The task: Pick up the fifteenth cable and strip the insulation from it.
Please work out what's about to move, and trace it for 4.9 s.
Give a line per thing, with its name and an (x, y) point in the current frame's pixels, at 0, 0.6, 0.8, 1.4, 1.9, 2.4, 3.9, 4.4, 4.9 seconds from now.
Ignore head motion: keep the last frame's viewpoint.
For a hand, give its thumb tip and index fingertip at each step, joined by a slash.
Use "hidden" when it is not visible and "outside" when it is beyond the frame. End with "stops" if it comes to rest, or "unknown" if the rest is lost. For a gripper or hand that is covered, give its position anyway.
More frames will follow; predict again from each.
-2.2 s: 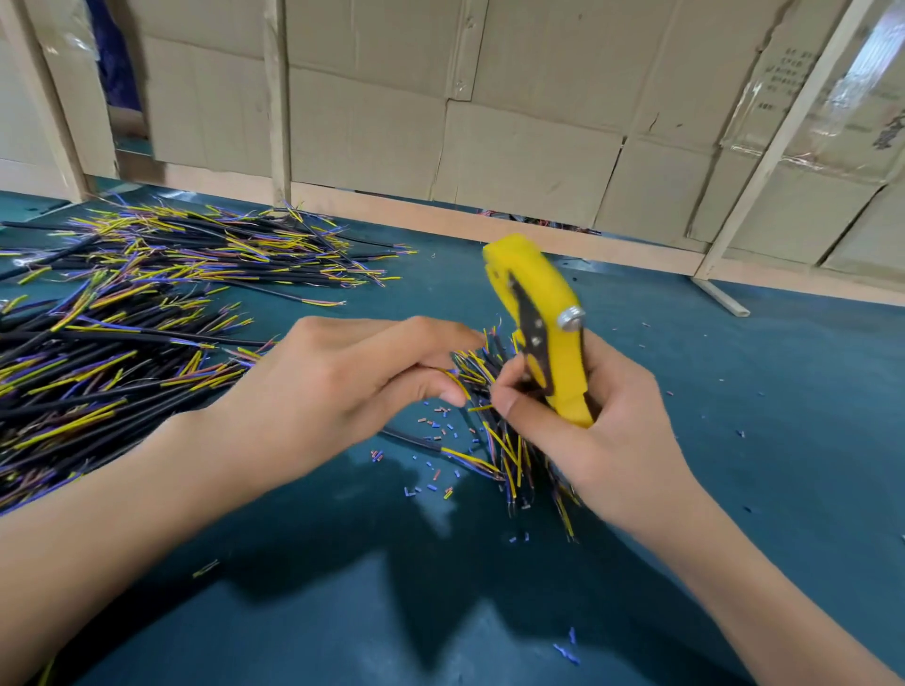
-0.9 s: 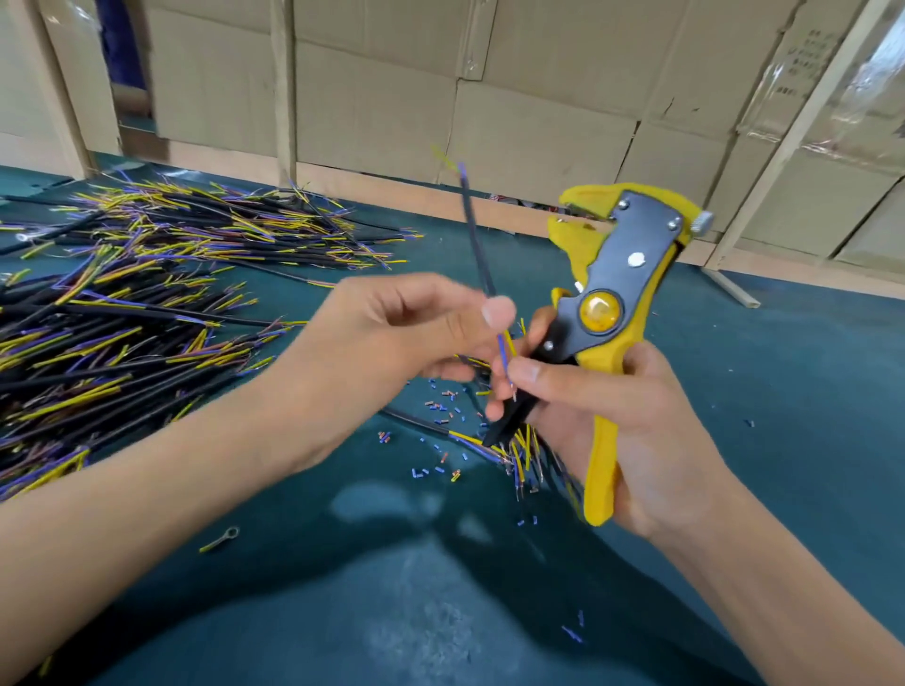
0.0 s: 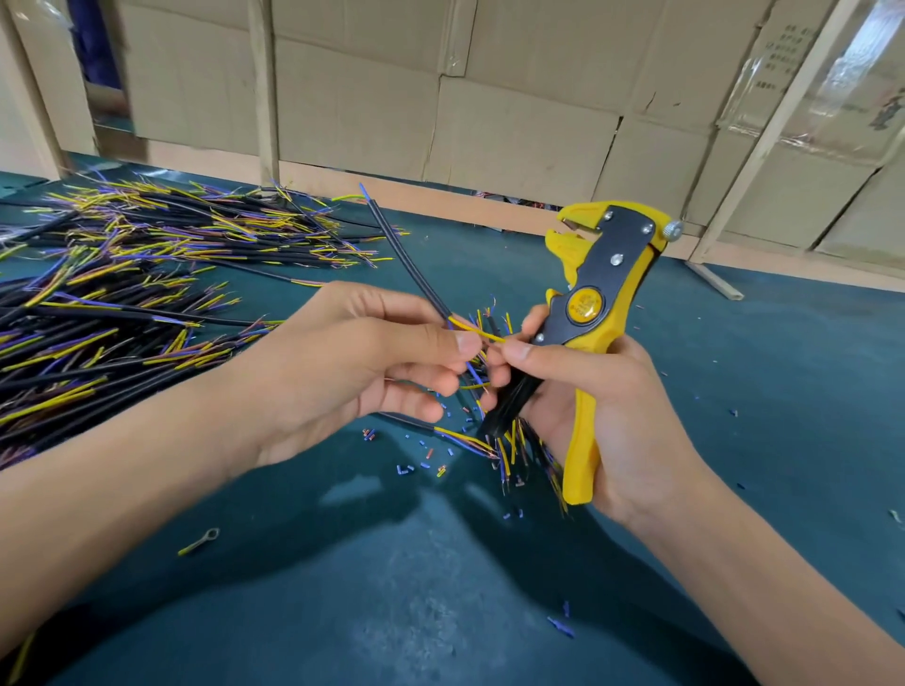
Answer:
yellow and black wire stripper: (585, 310) (595, 304) (581, 311) (544, 345) (548, 353) (552, 350) (527, 362) stops
short black three-wire cable: (414, 270) (420, 280) (377, 219) (324, 198) (336, 197) (336, 201) (309, 222) (298, 239) (282, 243)
left hand: (482, 361)/(474, 363) (468, 368)/(464, 386) (461, 295)/(458, 307) (423, 230)/(417, 273) (437, 248)/(429, 290) (439, 252)/(433, 300) (412, 220)/(428, 223) (413, 238)/(426, 262) (416, 246)/(440, 257)
right hand: (498, 355)/(511, 337) (510, 348)/(519, 331) (518, 317)/(482, 333) (493, 356)/(444, 384) (479, 371)/(465, 399) (488, 373)/(480, 405) (471, 373)/(448, 407) (471, 378)/(449, 405) (471, 384)/(458, 412)

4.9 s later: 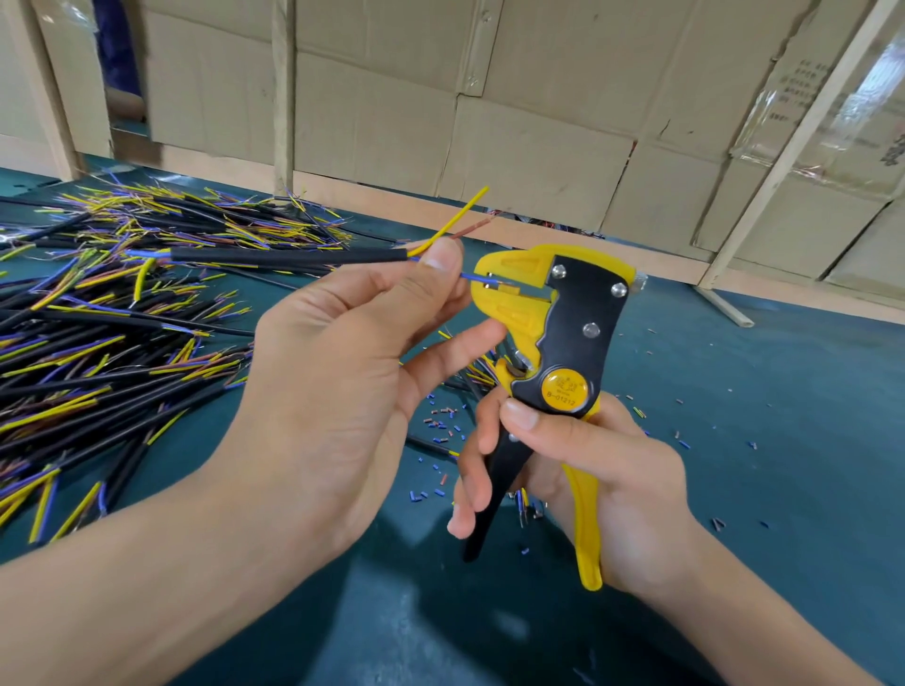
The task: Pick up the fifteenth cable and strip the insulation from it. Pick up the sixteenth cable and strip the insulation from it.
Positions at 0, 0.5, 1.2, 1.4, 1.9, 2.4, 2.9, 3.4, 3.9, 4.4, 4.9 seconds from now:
yellow and black wire stripper: (564, 390) (570, 385) (556, 392) (557, 394) (582, 375) (571, 379) (634, 348) (633, 351) (580, 359) (611, 356) (718, 333)
short black three-wire cable: (311, 257) (309, 258) (308, 273) (308, 265) (313, 264) (307, 256) (346, 271) (373, 315) (357, 273) (529, 289) (567, 368)
left hand: (448, 265)/(476, 278) (453, 267)/(489, 285) (462, 284)/(479, 299) (457, 279)/(462, 295) (458, 272)/(480, 302) (432, 265)/(438, 281) (467, 311)/(462, 343) (471, 344)/(489, 369) (420, 335)/(427, 367) (475, 315)/(440, 312) (360, 300)/(381, 260)
right hand: (497, 412)/(483, 441) (506, 411)/(487, 447) (499, 417)/(474, 438) (496, 415)/(471, 439) (519, 430)/(526, 467) (504, 410)/(486, 440) (525, 356)/(508, 368) (523, 373)/(522, 384) (512, 401)/(506, 408) (538, 393)/(533, 402) (682, 315)/(653, 332)

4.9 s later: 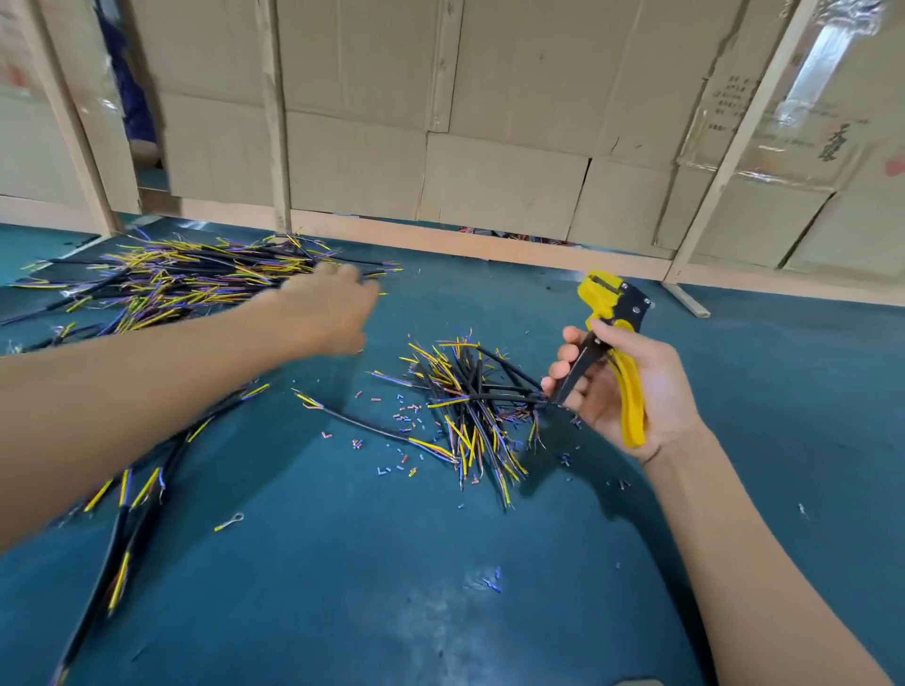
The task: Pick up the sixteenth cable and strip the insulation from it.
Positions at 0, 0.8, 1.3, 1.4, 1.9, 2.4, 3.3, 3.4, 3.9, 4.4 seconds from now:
yellow and black wire stripper: (608, 337) (632, 360) (636, 354) (654, 332) (496, 320) (499, 347) (482, 346) (480, 352) (493, 347) (490, 349)
short black three-wire cable: hidden (311, 338) (358, 331) (361, 340) (396, 337) (364, 304) (364, 277) (355, 295) (355, 315) (334, 328)
left hand: (342, 325)/(359, 290) (307, 352)/(300, 341) (337, 345)/(398, 308) (334, 357)/(400, 324) (370, 344)/(373, 328) (370, 328)/(385, 300) (397, 352)/(399, 306) (399, 351)/(401, 318) (395, 365)/(410, 360) (401, 378)/(419, 370)
right hand: (583, 324)/(560, 339) (599, 357)/(591, 360) (594, 355)/(589, 362) (605, 333)/(606, 339) (436, 331)/(443, 340) (437, 346)/(446, 363) (406, 384)/(428, 368) (407, 381)/(427, 372) (424, 371)/(443, 362) (418, 375)/(440, 366)

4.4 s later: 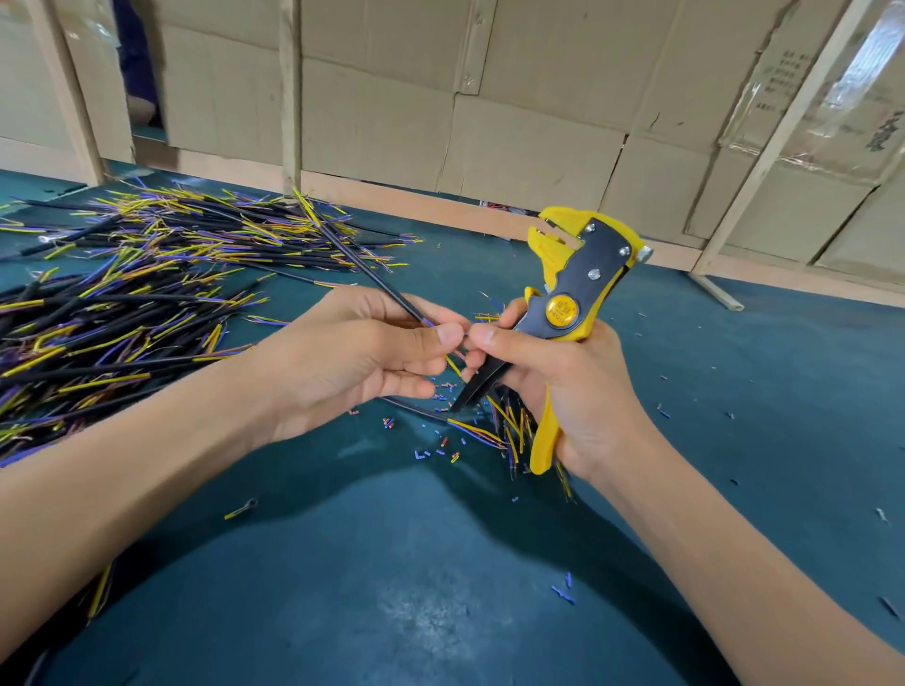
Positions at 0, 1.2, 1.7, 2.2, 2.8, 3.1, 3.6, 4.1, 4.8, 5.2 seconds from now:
yellow and black wire stripper: (561, 313) (517, 349) (523, 342) (514, 350) (515, 358) (513, 356) (512, 352) (538, 321) (553, 316) (545, 323)
short black three-wire cable: (376, 279) (339, 209) (344, 203) (330, 241) (331, 245) (313, 236) (299, 234) (288, 226) (341, 269) (324, 220)
left hand: (458, 341)/(474, 335) (428, 269)/(427, 270) (423, 281)/(420, 294) (412, 243)/(422, 257) (427, 253)/(430, 264) (424, 252)/(405, 282) (420, 255)/(392, 291) (400, 250)/(376, 280) (438, 295)/(445, 324) (392, 279)/(398, 297)
right hand: (473, 341)/(498, 331) (439, 365)/(443, 377) (442, 362)/(493, 394) (432, 374)/(456, 399) (448, 363)/(471, 412) (445, 362)/(473, 414) (442, 361)/(512, 397) (463, 314)/(452, 348) (479, 334)/(473, 348) (465, 340)/(485, 358)

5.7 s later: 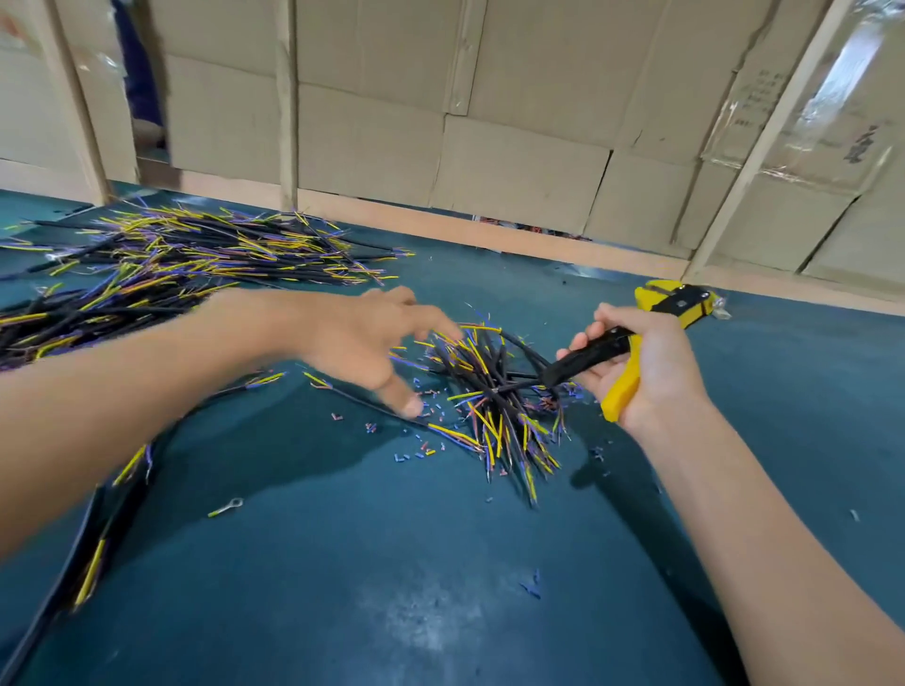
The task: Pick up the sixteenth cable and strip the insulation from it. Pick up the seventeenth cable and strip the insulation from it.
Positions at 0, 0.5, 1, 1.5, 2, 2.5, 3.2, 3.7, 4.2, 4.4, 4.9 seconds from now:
yellow and black wire stripper: (639, 332) (634, 340) (613, 335) (603, 318) (587, 309) (572, 306) (610, 301) (515, 333) (526, 327) (532, 325) (551, 314)
short black three-wire cable: hidden hidden (332, 346) (336, 331) (351, 256) (448, 338) (446, 273) (390, 230) (381, 244) (394, 268) (373, 267)
curved short black three-wire cable: (382, 409) (453, 380) (439, 388) (439, 388) hidden hidden hidden hidden hidden hidden hidden
left hand: (417, 412)/(463, 344) (443, 346)/(464, 330) (298, 346)/(292, 347) (323, 324)/(324, 320) (321, 289)/(355, 235) (417, 346)/(459, 330) (419, 344)/(431, 349) (409, 308)/(426, 288) (420, 309)/(434, 298) (427, 314)/(438, 312) (432, 325)/(436, 339)
right hand: (592, 310)/(598, 323) (590, 316)/(588, 329) (566, 320)/(568, 329) (550, 312)/(557, 323) (539, 300)/(544, 329) (496, 312)/(501, 302) (535, 293)/(543, 293) (442, 349)/(439, 348) (452, 343)/(454, 335) (455, 345)/(461, 330) (477, 306)/(480, 319)

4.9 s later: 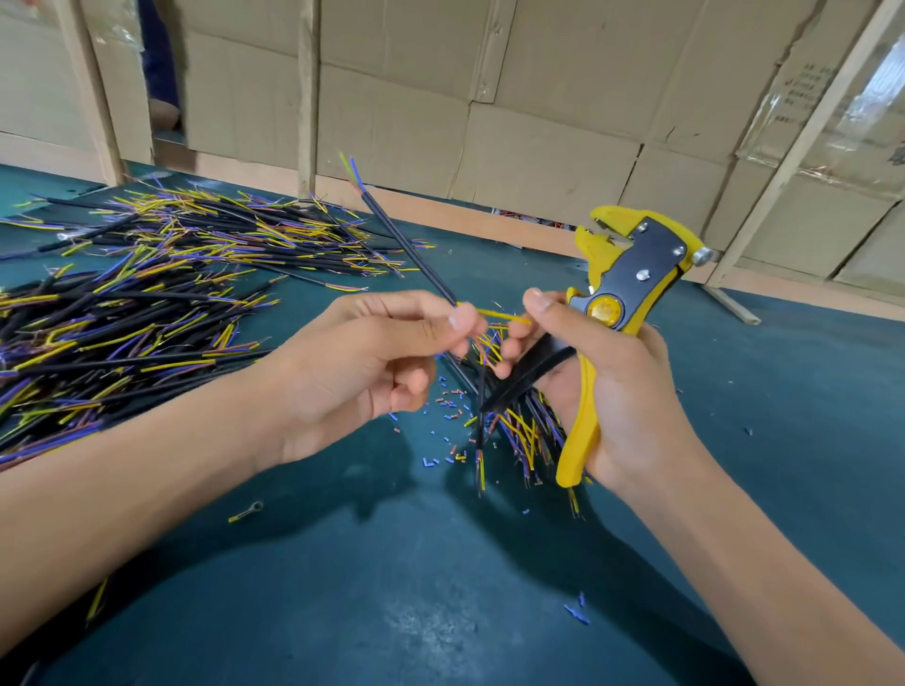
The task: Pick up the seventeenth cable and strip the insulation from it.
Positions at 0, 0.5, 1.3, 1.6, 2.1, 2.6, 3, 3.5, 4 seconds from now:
yellow and black wire stripper: (604, 313) (525, 366) (521, 369) (500, 371) (519, 380) (528, 382) (548, 360) (562, 355) (569, 352)
short black three-wire cable: (413, 255) (359, 235) (339, 247) (337, 250) (342, 252) (338, 230) (341, 222) (343, 259) (276, 216)
left hand: (475, 321)/(477, 336) (425, 245)/(446, 272) (427, 253)/(449, 269) (436, 255)/(441, 278) (438, 272)/(447, 293) (442, 258)/(441, 311) (437, 259)/(438, 301) (457, 265)/(461, 270) (419, 217)/(420, 243)
right hand: (520, 302)/(524, 315) (451, 372)/(439, 388) (433, 379)/(436, 411) (457, 329)/(421, 417) (420, 402)/(438, 425) (432, 417)/(462, 437) (463, 415)/(495, 427) (481, 408)/(509, 419) (497, 397)/(516, 406)

